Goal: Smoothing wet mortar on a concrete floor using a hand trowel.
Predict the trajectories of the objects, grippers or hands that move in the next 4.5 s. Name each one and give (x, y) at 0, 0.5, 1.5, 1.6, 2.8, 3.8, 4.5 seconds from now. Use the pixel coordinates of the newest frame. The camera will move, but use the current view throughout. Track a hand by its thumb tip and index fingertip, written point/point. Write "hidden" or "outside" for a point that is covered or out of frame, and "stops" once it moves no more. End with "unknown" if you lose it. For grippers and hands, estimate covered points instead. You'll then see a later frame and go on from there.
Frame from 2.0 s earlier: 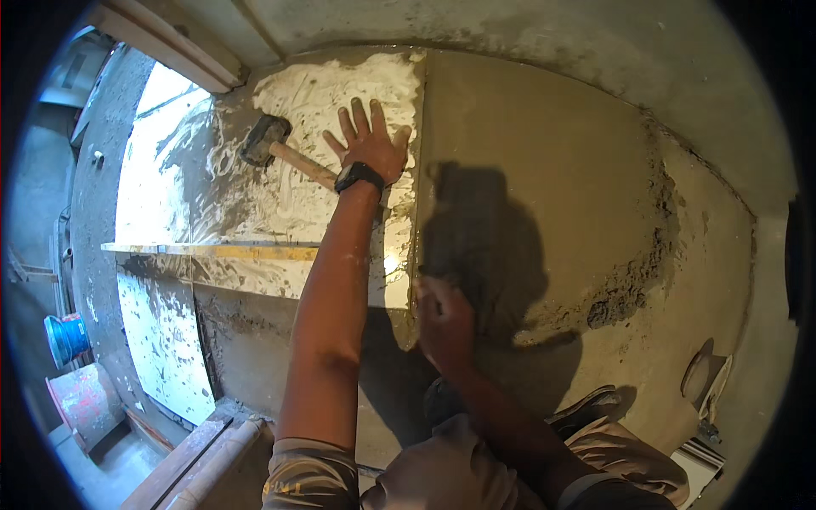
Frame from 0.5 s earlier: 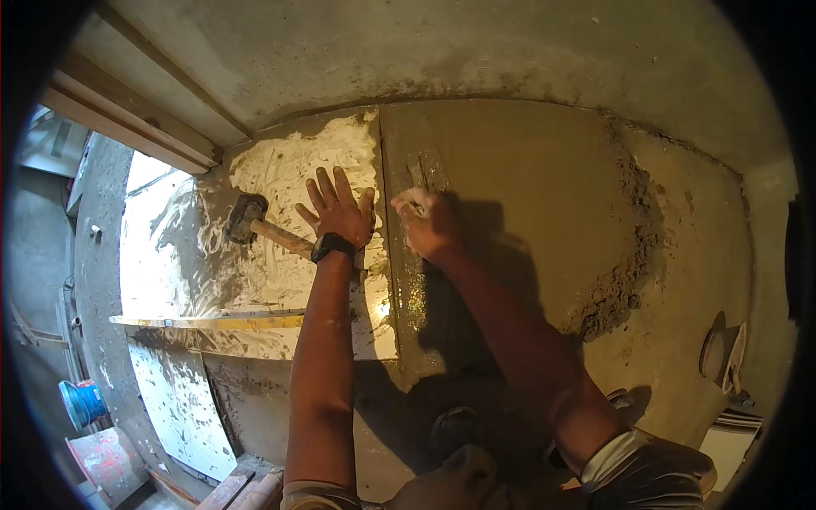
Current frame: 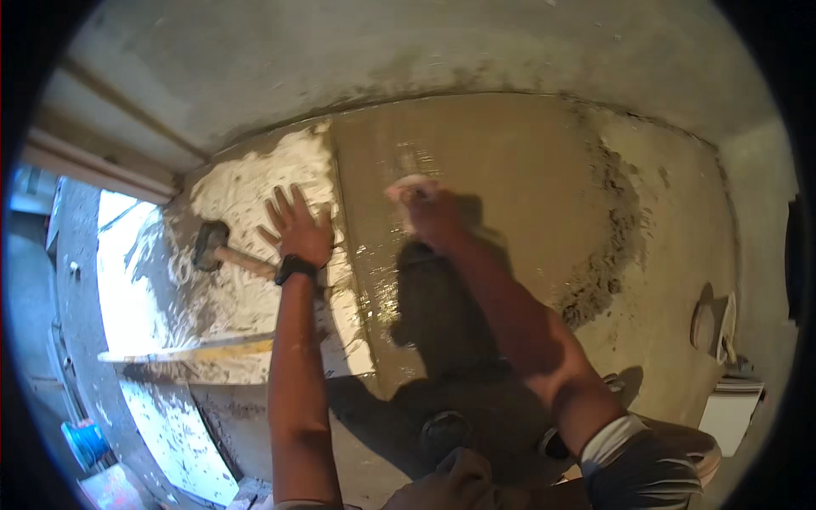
rectangular metal hand trowel: (418, 194) (509, 187) (449, 319) (461, 313) (440, 340) (471, 327) (409, 255)
left hand: (327, 209)/(291, 187) (321, 209)/(285, 189) (308, 211)/(275, 189) unknown
right hand: (398, 195)/(393, 191) (495, 179)/(487, 182) (428, 333)/(425, 327) (436, 331)/(433, 327) (430, 377)/(427, 370) (466, 348)/(461, 341) (395, 274)/(390, 273)

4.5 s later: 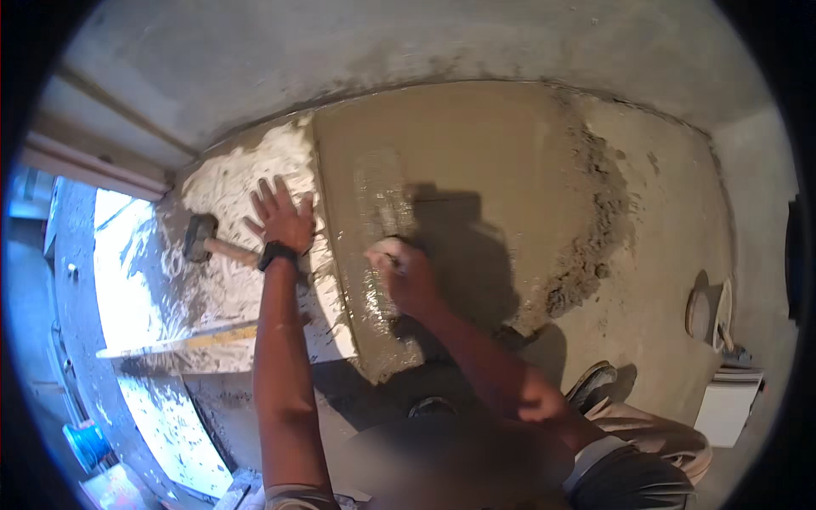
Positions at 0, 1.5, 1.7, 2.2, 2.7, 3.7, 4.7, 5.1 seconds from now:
rectangular metal hand trowel: (389, 240) (463, 195) (524, 226) (585, 201) (611, 182) (558, 198) (563, 276) (544, 277)
left hand: (308, 198)/(273, 180) (304, 201)/(270, 183) (302, 199)/(269, 181) (287, 200)/(255, 179) (310, 370)/(264, 345) (399, 495)/(342, 487) (428, 448)/(394, 432) (467, 402)/(444, 369)
right hand: (375, 259)/(371, 258) (450, 198)/(448, 201) (519, 227)/(513, 227) (591, 208)/(596, 194) (617, 172)/(620, 178) (567, 203)/(558, 190) (583, 289)/(572, 270) (559, 286)/(554, 266)

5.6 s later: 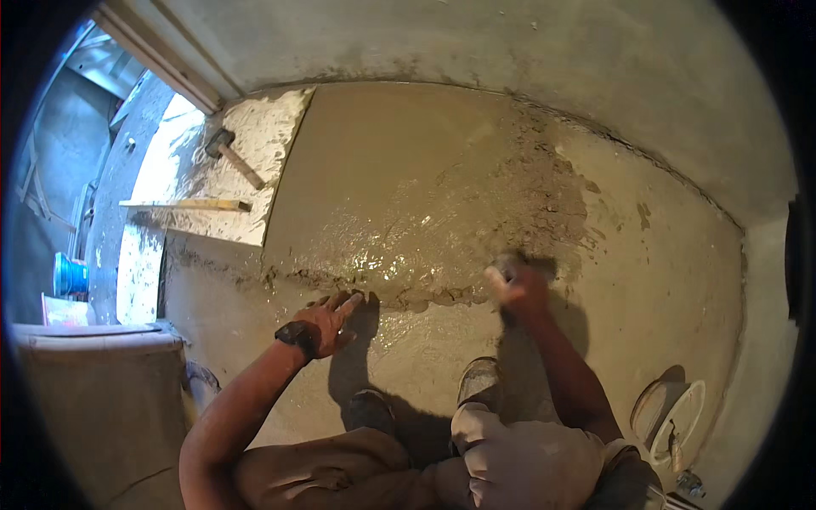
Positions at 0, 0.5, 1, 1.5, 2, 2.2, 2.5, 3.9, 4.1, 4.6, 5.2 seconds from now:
rectangular metal hand trowel: (495, 265) (518, 222) (399, 270) (416, 239) (427, 287) (424, 270) (405, 247) (444, 214) (495, 182) (537, 173) (382, 271)
left hand: (351, 336)/(356, 294) (328, 338)/(329, 295) (332, 340)/(327, 298) (326, 346)/(320, 306) (325, 348)/(317, 311) (327, 345)/(321, 304) (325, 333)/(316, 281) (318, 347)/(316, 307) (319, 349)/(316, 312) (315, 350)/(311, 317) (315, 358)/(312, 326)
right hand: (486, 276)/(499, 262) (513, 232)/(529, 225) (413, 271)/(423, 258) (419, 230)/(432, 223) (438, 299)/(448, 276) (429, 284)/(441, 269) (407, 259)/(421, 258) (452, 225)/(460, 222) (494, 186)/(502, 186) (535, 173)/(548, 173) (387, 282)/(391, 267)

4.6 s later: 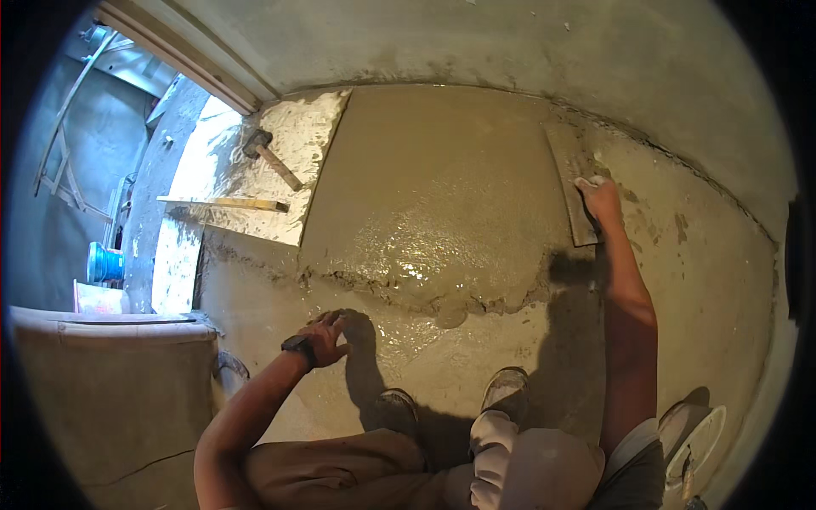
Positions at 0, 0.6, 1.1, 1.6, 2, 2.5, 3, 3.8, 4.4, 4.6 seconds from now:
rectangular metal hand trowel: (578, 182) (420, 276) (547, 261) (507, 278) (513, 264) (497, 231) (431, 219) (582, 167) (405, 195) (387, 251)
left hand: (350, 349)/(347, 316) (349, 356)/(348, 325) (345, 361)/(347, 330) (353, 357)/(353, 328) (347, 362)/(349, 333) (352, 354)/(350, 325) (353, 361)/(356, 331) (359, 360)/(359, 330) (363, 368)/(362, 337) (366, 366)/(364, 335)
right hand: (576, 182)/(589, 182) (424, 287)/(430, 272) (547, 266)/(561, 260) (506, 287)/(517, 278) (517, 283)/(531, 268) (498, 248)/(508, 245) (435, 228)/(445, 232) (578, 166)/(589, 176) (406, 205)/(414, 195) (391, 262)/(398, 252)

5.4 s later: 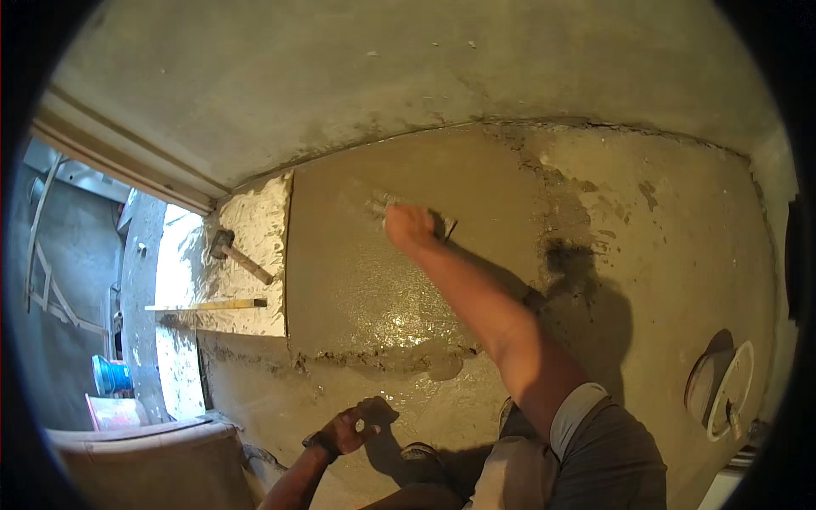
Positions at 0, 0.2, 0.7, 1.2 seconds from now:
rectangular metal hand trowel: (393, 210) (445, 182) (517, 220) (428, 368)
right hand: (399, 223)/(399, 224) (446, 189)/(449, 187) (516, 222)/(526, 215) (440, 376)/(448, 363)

